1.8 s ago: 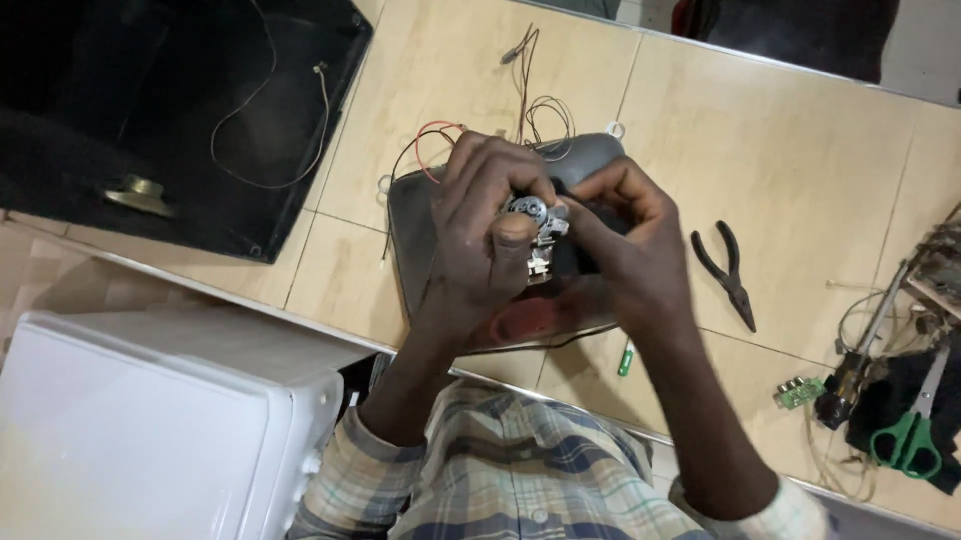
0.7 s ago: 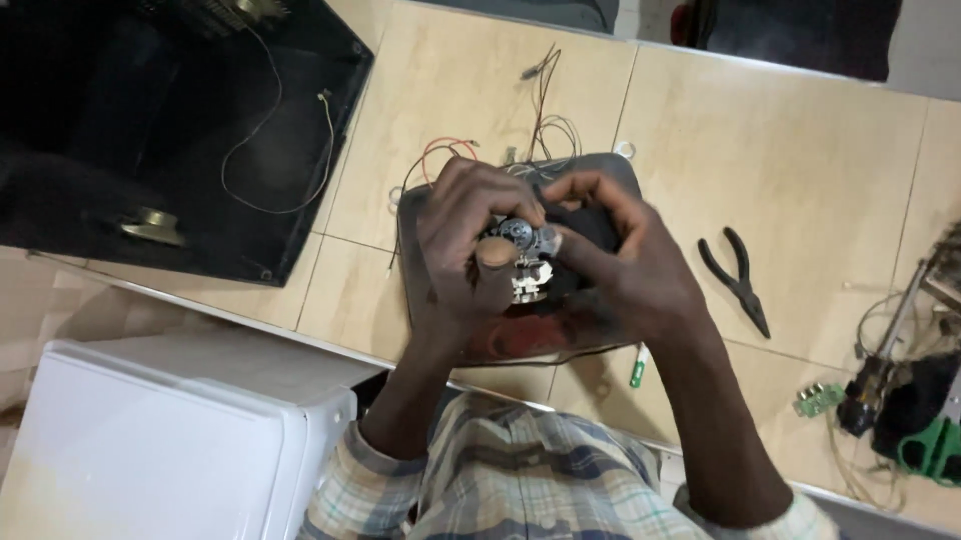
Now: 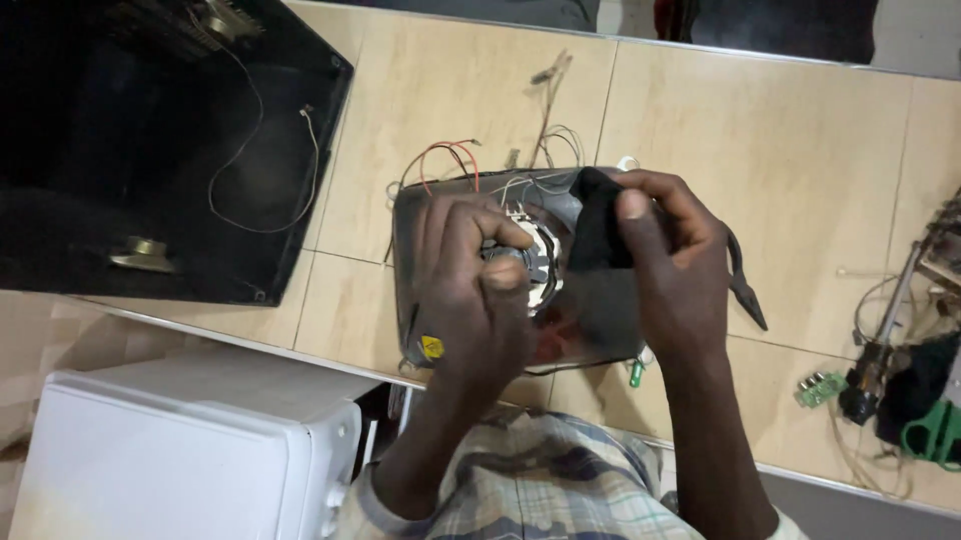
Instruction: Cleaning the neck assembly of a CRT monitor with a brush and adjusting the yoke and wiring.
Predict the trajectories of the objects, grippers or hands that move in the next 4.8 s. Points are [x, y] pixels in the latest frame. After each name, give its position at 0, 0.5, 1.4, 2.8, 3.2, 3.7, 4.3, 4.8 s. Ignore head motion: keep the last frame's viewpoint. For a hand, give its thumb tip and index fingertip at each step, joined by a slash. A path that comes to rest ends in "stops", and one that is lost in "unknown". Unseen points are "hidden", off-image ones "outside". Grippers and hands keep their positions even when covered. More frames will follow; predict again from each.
CRT picture tube with yoke and wires: [521, 270] [533, 265] [547, 268] [570, 307] [573, 317] [525, 285] [497, 292] [480, 278]
small black cleaning cloth: [601, 222] [593, 237] [568, 222] [653, 277] [590, 291] [576, 325] [587, 300] [573, 320]
left hand: [495, 260]/[518, 248] [488, 217]/[515, 231] [485, 220]/[511, 239] [528, 216]/[540, 255] [507, 222]/[543, 254] [503, 217]/[523, 253] [498, 223]/[527, 255] [497, 225]/[517, 255]
right hand: [633, 194]/[614, 184] [574, 230]/[567, 213] [536, 207]/[528, 203] [676, 284]/[664, 257] [573, 274]/[579, 250] [554, 293]/[557, 275] [565, 262]/[569, 250] [567, 299]/[573, 275]

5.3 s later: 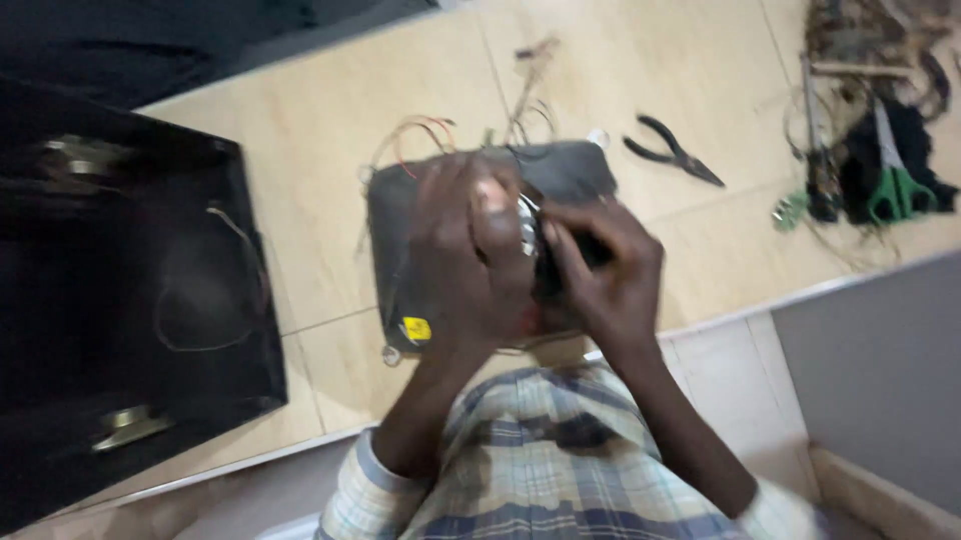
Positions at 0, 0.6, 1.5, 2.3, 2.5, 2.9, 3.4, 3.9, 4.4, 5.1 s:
CRT picture tube with yoke and wires: [499, 249] [545, 255] [544, 298] [522, 264] [536, 261] [527, 261] [547, 283] [548, 260] [538, 253] [546, 236]
small black cleaning cloth: [574, 252] [654, 267] [595, 269] [575, 259] [591, 249] [601, 219] [605, 225] [631, 260] [598, 250] [618, 216]
left hand: [479, 188]/[510, 212] [499, 193]/[518, 216] [504, 207]/[527, 230] [497, 191]/[519, 206] [501, 188]/[519, 211] [492, 187]/[517, 199] [574, 218]/[555, 194] [538, 197]/[531, 193] [526, 191]/[509, 184] [535, 223]/[512, 176]
right hand: [546, 226]/[541, 210] [639, 246]/[635, 230] [561, 235]/[560, 219] [554, 228]/[556, 209] [555, 234]/[553, 206] [583, 198]/[583, 186] [584, 187]/[591, 175] [589, 233]/[595, 212] [547, 224]/[556, 207] [589, 196]/[594, 182]

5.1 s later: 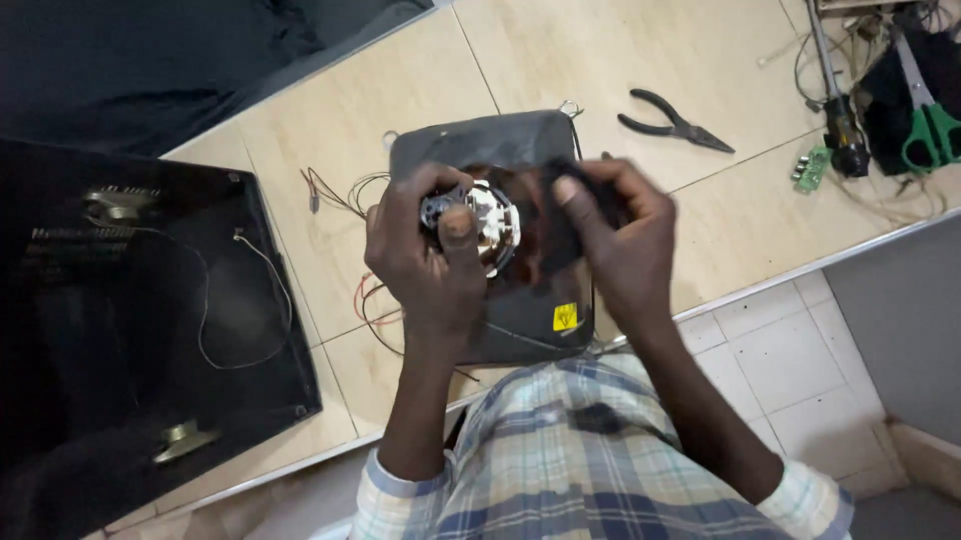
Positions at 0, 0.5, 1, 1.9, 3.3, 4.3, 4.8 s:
CRT picture tube with yoke and wires: [490, 240] [511, 223] [513, 204] [504, 202] [406, 274] [424, 264] [417, 267]
small black cleaning cloth: [571, 210] [605, 173] [601, 170] [529, 165] [475, 371] [551, 351] [554, 323]
left hand: [464, 232]/[459, 185] [477, 235]/[469, 189] [459, 227]/[462, 191] [458, 220]/[468, 183] [444, 241]/[452, 202] [427, 235]/[448, 204] [439, 243]/[448, 199]
right hand: [558, 190]/[563, 175] [595, 181]/[604, 148] [579, 162]/[585, 152] [492, 181]/[478, 163] [547, 245]/[557, 227] [577, 357]/[575, 351] [586, 286]/[583, 288]

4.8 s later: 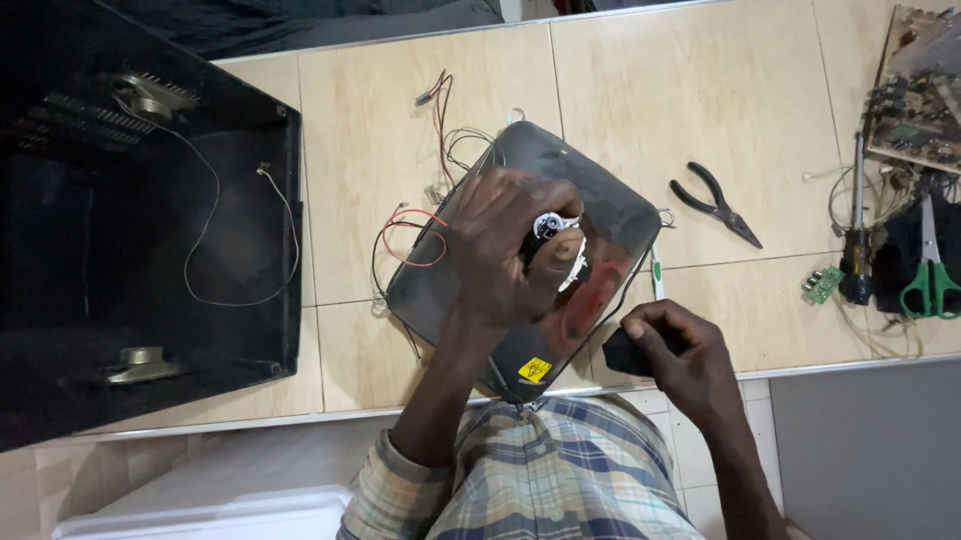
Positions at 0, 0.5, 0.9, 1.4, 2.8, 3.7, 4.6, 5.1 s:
small black cleaning cloth: [628, 353] [639, 332] [618, 320] [643, 285] [630, 319] [606, 350] [564, 412] [601, 360]
left hand: [585, 247]/[582, 205] [585, 245]/[579, 204] [585, 243]/[580, 202] [587, 244]/[580, 202] [589, 337]/[607, 331] [592, 359]/[566, 313] [599, 377]/[595, 376] [597, 361]/[581, 345]
right hand: [629, 324]/[624, 324] [689, 270]/[655, 319] [654, 295]/[637, 322] [639, 302]/[648, 305] [628, 344]/[643, 313] [624, 338]/[634, 350] [605, 361]/[583, 367] [603, 347]/[618, 335]

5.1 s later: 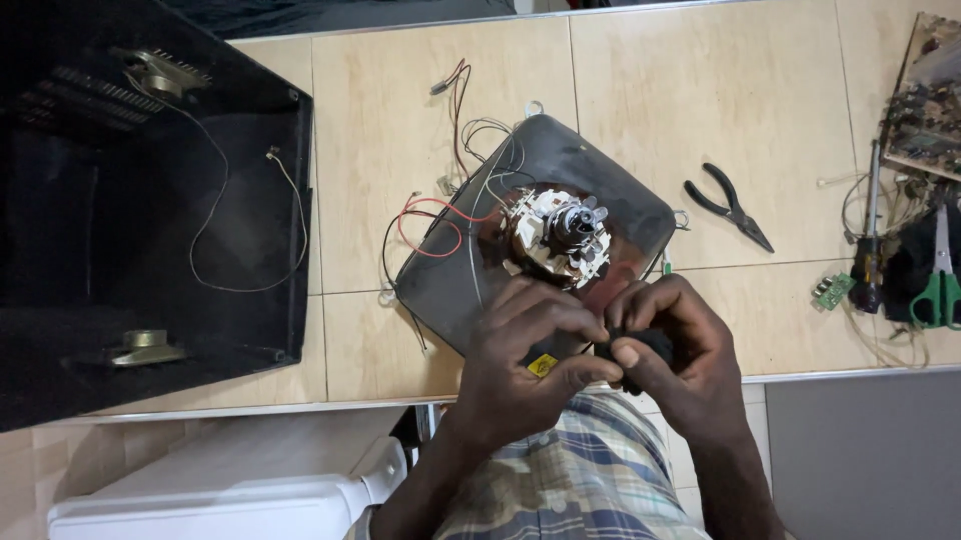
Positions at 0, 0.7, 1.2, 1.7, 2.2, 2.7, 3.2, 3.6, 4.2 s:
small black cleaning cloth: [637, 357] [625, 373] [635, 353] [627, 377] [637, 364] [627, 356] [635, 298] [613, 292] [611, 284]
left hand: [619, 359]/[600, 342] [593, 341]/[594, 342] [593, 339]/[596, 327] [583, 340]/[587, 351] [584, 344]/[575, 341] [574, 336]/[563, 334] [481, 242]/[504, 187] [489, 201]/[575, 188] [497, 217]/[552, 165]
right hand: [621, 345]/[635, 333] [617, 351]/[617, 336] [612, 348]/[617, 337] [610, 363]/[613, 352] [599, 358]/[610, 343] [609, 347]/[615, 338] [616, 281]/[619, 268] [602, 278]/[598, 268] [591, 283]/[608, 266]

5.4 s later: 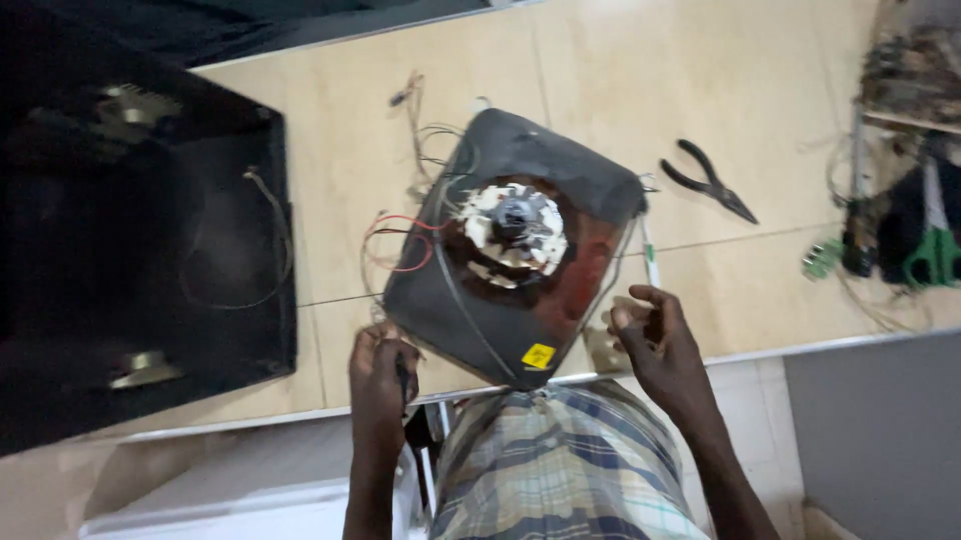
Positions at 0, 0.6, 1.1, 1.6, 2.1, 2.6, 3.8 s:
small black cleaning cloth: [405, 378] [425, 347] [390, 319] [397, 370] [375, 355] [366, 343] hidden
left hand: [393, 335]/[399, 341] [435, 318]/[432, 327] [408, 294]/[385, 286] [382, 315]/[400, 324] [360, 343]/[345, 316] [351, 322]/[345, 309] unknown
right hand: [616, 316]/[627, 293] [570, 312]/[574, 282] [536, 335]/[546, 303] [619, 327]/[604, 321] [840, 275]/[825, 260] [926, 236]/[912, 226] unknown

